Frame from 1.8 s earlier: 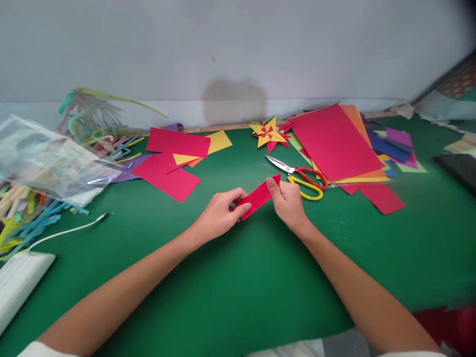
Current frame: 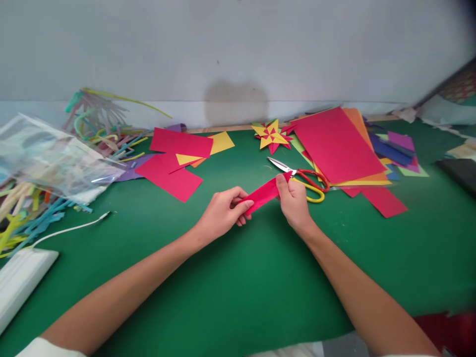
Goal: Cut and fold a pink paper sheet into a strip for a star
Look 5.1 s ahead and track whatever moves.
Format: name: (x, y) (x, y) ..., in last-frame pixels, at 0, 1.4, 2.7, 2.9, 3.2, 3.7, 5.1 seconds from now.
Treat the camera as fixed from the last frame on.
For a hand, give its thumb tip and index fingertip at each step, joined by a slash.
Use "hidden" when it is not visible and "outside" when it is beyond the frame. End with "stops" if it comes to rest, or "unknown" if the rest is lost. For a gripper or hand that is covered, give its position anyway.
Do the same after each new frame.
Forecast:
pink paper strip with pointed ends: (265, 193) (267, 194) (259, 213) (260, 213) (257, 219) (263, 213) (264, 212)
left hand: (256, 201)/(249, 207) (261, 207)/(244, 221) (261, 217)/(255, 215) (261, 218)/(264, 194) (261, 214)/(274, 216) (263, 227)/(275, 232) (270, 248)/(274, 243)
right hand: (277, 176)/(284, 196) (282, 174)/(289, 197) (257, 193)/(274, 208) (261, 190)/(273, 207) (258, 193)/(269, 215) (264, 186)/(272, 207) (264, 185)/(274, 204)

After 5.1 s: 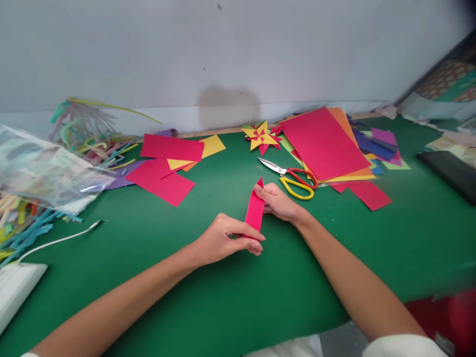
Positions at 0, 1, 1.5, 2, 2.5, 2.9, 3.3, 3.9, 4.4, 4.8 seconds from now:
pink paper strip with pointed ends: (255, 211) (255, 210) (256, 210) (255, 195) (251, 195) (251, 195) (253, 193) (253, 194) (250, 197) (248, 200)
left hand: (261, 246)/(265, 242) (262, 239)/(266, 239) (258, 236)/(269, 240) (247, 209)/(249, 204) (245, 200)/(244, 205) (246, 199)/(242, 215) (244, 196)/(243, 213) (241, 198)/(227, 212) (238, 200)/(230, 218) (242, 202)/(233, 220)
right hand: (254, 186)/(265, 204) (254, 184)/(265, 203) (254, 185)/(265, 204) (266, 173)/(270, 194) (266, 178)/(268, 200) (263, 178)/(268, 200) (266, 175)/(271, 198) (265, 174)/(270, 195) (262, 176)/(268, 198) (255, 180)/(265, 201)

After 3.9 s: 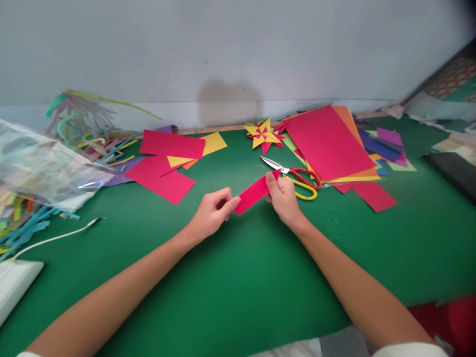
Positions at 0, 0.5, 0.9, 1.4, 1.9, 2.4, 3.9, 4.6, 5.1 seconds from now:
pink paper strip with pointed ends: (254, 193) (252, 197) (249, 199) (252, 196) (254, 193) (253, 194) (254, 199) (249, 205) (250, 197)
left hand: (242, 198)/(228, 212) (240, 199)/(230, 218) (243, 201)/(234, 220) (245, 200)/(235, 217) (244, 198)/(233, 217) (244, 198)/(228, 217) (245, 208)/(237, 220) stops
right hand: (268, 173)/(272, 195) (264, 175)/(270, 198) (258, 179)/(267, 200) (262, 175)/(271, 197) (265, 174)/(272, 196) (265, 175)/(270, 195) (267, 181)/(279, 203) (254, 184)/(271, 203) (243, 192)/(258, 211)

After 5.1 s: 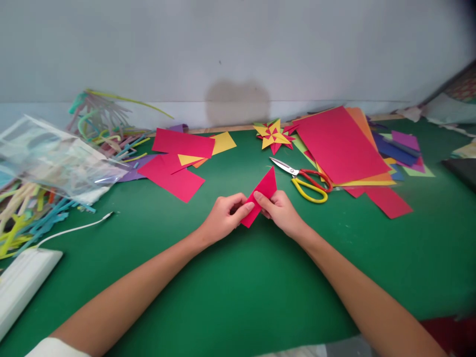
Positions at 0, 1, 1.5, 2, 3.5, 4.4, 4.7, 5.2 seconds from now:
pink paper strip with pointed ends: (260, 197) (263, 197) (253, 211) (251, 207) (248, 205) (243, 204) (242, 204) (239, 198)
left hand: (256, 205)/(246, 217) (259, 210)/(247, 222) (261, 212)/(253, 215) (259, 208)/(247, 214) (248, 196)/(241, 205) (243, 188)/(241, 194) (240, 185)/(237, 195) (239, 182)/(236, 191)
right hand: (254, 192)/(268, 212) (274, 178)/(283, 196) (258, 191)/(274, 205) (252, 193)/(259, 207) (248, 196)/(256, 207) (245, 205)/(242, 183) (250, 199)/(232, 207) (251, 202)/(235, 217)

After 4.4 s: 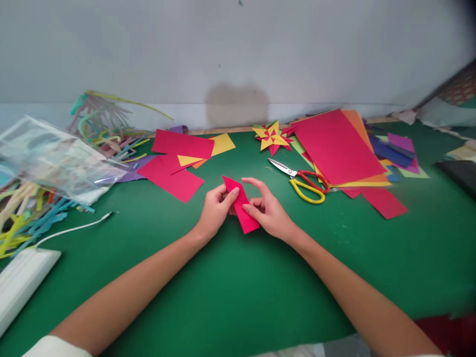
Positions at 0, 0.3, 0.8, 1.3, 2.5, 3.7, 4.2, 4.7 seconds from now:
pink paper strip with pointed ends: (242, 204) (240, 204) (238, 199) (238, 200) (230, 194) (232, 193) (231, 193) (252, 184)
left hand: (242, 189)/(239, 195) (239, 186)/(236, 196) (237, 183)/(235, 191) (239, 184)/(235, 193) (229, 179)/(227, 187) (227, 177)/(225, 187) (226, 176)/(226, 185) (245, 191)/(246, 190)
right hand: (243, 205)/(241, 184) (248, 200)/(231, 208) (249, 202)/(233, 218) (245, 206)/(235, 222) (246, 209)/(230, 221) (247, 205)/(236, 223) (262, 192)/(244, 191) (254, 189)/(253, 195)

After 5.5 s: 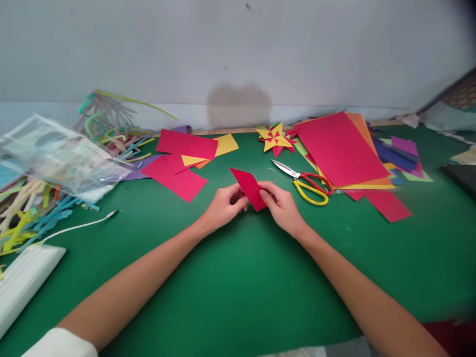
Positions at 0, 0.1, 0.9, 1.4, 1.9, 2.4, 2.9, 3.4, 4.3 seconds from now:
pink paper strip with pointed ends: (250, 188) (245, 184) (252, 193) (252, 198) (255, 199) (248, 191) (248, 189) (240, 180) (249, 191)
left hand: (250, 197)/(253, 195) (247, 193)/(247, 192) (246, 187)/(240, 196) (248, 194)/(240, 208) (250, 198)/(244, 211) (248, 192)/(242, 200) (245, 189)/(238, 204) (237, 182)/(230, 199) (249, 191)/(239, 208)
right hand: (258, 191)/(251, 185) (258, 194)/(252, 179) (259, 204)/(258, 197) (260, 205)/(261, 205) (266, 207)/(264, 203) (256, 192)/(253, 189) (260, 187)/(258, 195) (283, 174)/(280, 185) (258, 190)/(256, 201)

